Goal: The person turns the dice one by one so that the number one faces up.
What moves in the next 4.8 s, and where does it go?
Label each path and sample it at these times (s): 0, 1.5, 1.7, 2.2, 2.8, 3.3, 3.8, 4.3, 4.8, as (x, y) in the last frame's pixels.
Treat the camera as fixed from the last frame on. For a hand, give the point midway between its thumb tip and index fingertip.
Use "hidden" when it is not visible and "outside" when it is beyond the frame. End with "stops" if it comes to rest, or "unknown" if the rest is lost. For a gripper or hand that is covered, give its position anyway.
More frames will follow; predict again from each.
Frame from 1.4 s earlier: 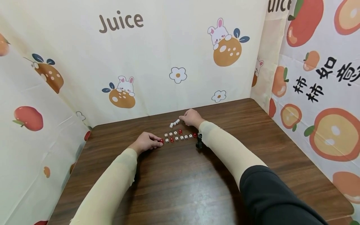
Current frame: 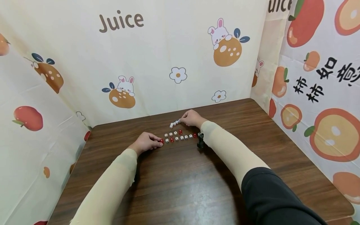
small white die: (179, 121) (180, 123) (180, 123) (181, 123) (185, 127) (185, 129) stops
right hand: (181, 122) (180, 125) (180, 125) (181, 125) (185, 129) (186, 131) stops

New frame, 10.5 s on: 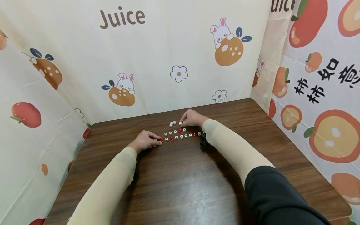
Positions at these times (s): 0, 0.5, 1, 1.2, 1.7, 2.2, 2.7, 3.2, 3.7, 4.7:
small white die: (181, 123) (182, 121) (189, 123) (190, 126) (189, 128) stops
right hand: (181, 126) (181, 124) (189, 126) (190, 128) (190, 131) (190, 132) (190, 131) (187, 126) (177, 122) (177, 123)

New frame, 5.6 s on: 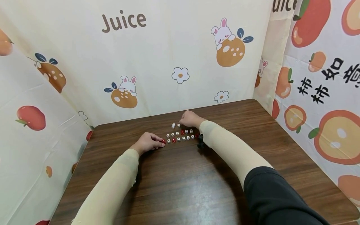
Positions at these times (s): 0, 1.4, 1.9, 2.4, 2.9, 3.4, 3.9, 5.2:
small white die: (178, 125) (179, 125) (180, 123) (187, 122) (195, 125) (195, 129) stops
right hand: (183, 123) (179, 128) (180, 125) (188, 125) (196, 128) (196, 131) (197, 133) (189, 126)

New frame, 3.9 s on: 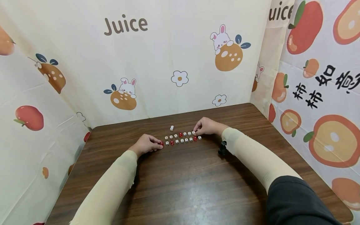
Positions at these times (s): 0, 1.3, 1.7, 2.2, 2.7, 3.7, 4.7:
small white die: (172, 129) (172, 129) (172, 129) (172, 129) (171, 129) (173, 130) (179, 126)
right hand: (195, 135) (187, 128) (179, 126) (173, 129) (174, 129) (175, 131) (179, 129)

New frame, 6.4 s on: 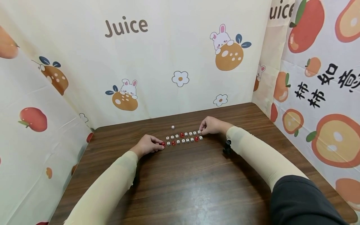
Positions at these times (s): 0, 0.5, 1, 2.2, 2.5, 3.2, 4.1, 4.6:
small white die: (173, 127) (173, 127) (173, 127) (173, 127) (173, 127) (173, 128) (168, 128) (156, 132)
left hand: (163, 147) (163, 147) (163, 147) (165, 126) (170, 127) (173, 130) (168, 131) (156, 135)

